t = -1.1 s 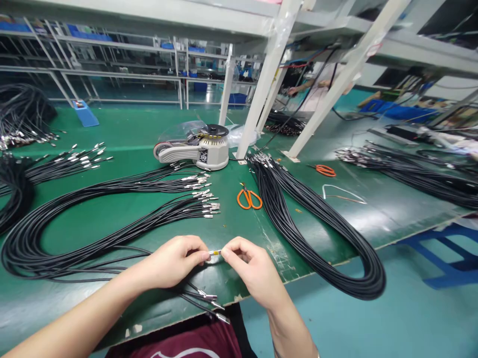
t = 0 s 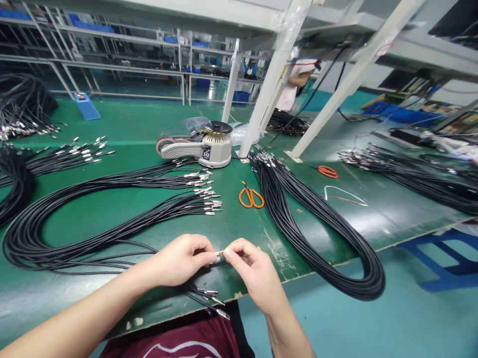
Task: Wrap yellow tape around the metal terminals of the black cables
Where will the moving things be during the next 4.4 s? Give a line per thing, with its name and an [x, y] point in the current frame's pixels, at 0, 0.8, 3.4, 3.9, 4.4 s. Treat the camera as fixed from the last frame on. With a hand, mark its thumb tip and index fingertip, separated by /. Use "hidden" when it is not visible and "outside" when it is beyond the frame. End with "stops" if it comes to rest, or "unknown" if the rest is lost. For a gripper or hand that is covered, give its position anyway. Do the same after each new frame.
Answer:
black cable with metal terminal: [217, 254] [204, 213] hidden hidden hidden
black cable with metal terminal: hidden hidden hidden [227, 235] [222, 223]
piece of yellow tape: hidden hidden [222, 139] [225, 143] [237, 241]
left hand: [219, 256]/[212, 266] [200, 217]/[204, 217] unknown
right hand: [226, 249]/[226, 260] [238, 275]/[236, 289] [225, 134]/[223, 137] [229, 136]/[230, 139] [236, 244]/[232, 244]

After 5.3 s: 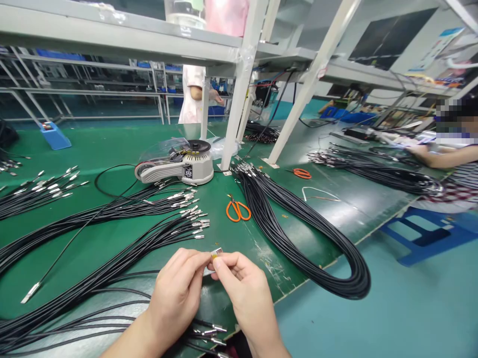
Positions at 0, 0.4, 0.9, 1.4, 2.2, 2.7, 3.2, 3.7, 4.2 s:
black cable with metal terminal: [213, 254] [211, 254] [214, 253] [209, 253] [206, 251] [206, 254] [206, 253] [207, 253] [207, 282]
piece of yellow tape: [214, 257] [213, 255] [216, 255] [212, 256] [209, 254] [208, 254] [207, 253] [207, 254] [208, 282]
left hand: [201, 264]/[215, 256] [199, 266]/[216, 261] [200, 267]/[218, 254] [200, 259]/[210, 254] [202, 258]/[207, 261] [208, 255]/[204, 267] [207, 255]/[204, 270] [207, 255]/[204, 271] [208, 283]/[204, 299]
right hand: [214, 257]/[212, 263] [212, 256]/[212, 265] [213, 255]/[214, 265] [215, 253]/[208, 258] [213, 258]/[210, 263] [211, 256]/[208, 262] [210, 254]/[206, 261] [209, 255]/[207, 263] [208, 277]/[208, 281]

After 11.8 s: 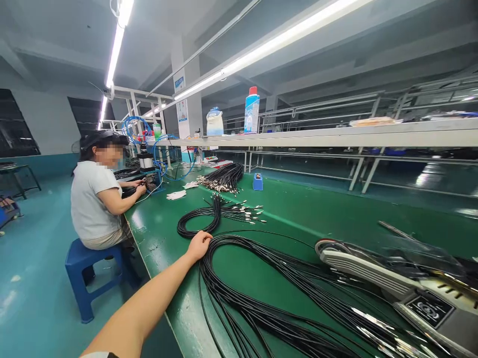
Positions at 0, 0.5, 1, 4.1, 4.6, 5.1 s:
piece of yellow tape: hidden hidden hidden hidden outside [477, 336]
left hand: [214, 237]/[213, 233] [218, 237]/[218, 234] outside unknown

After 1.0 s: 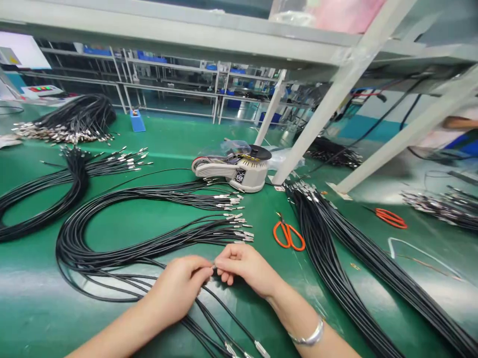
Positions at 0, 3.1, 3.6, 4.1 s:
black cable with metal terminal: [214, 266] hidden hidden [204, 251]
piece of yellow tape: hidden hidden [254, 163] [252, 176]

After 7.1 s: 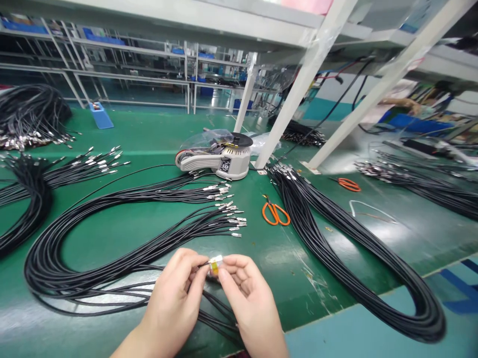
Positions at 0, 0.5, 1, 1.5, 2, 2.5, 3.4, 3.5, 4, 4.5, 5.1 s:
black cable with metal terminal: [210, 262] [209, 259] [206, 258] [207, 260] [210, 266] [211, 268] [216, 299] [221, 291] [228, 290] [213, 289] [214, 289]
piece of yellow tape: [214, 266] [212, 261] [208, 257] [211, 262] [212, 266] [212, 267] [217, 299] [222, 290] [220, 287] stops
left hand: [204, 266]/[211, 266] [201, 266]/[210, 264] [201, 261]/[205, 265] [201, 265]/[208, 267] [209, 265]/[207, 281] [211, 266]/[205, 284] [218, 307]/[211, 326] [223, 294]/[212, 309] [232, 292]/[228, 311] [211, 290]/[217, 295] [213, 292]/[213, 302]
right hand: [219, 266]/[223, 262] [210, 263]/[212, 272] [220, 270]/[218, 278] [212, 264]/[211, 272] [213, 270]/[213, 280] [215, 271]/[214, 282] [222, 300]/[217, 303] [229, 290]/[223, 283] [230, 291]/[230, 297] [221, 272]/[224, 282] [225, 276]/[228, 287]

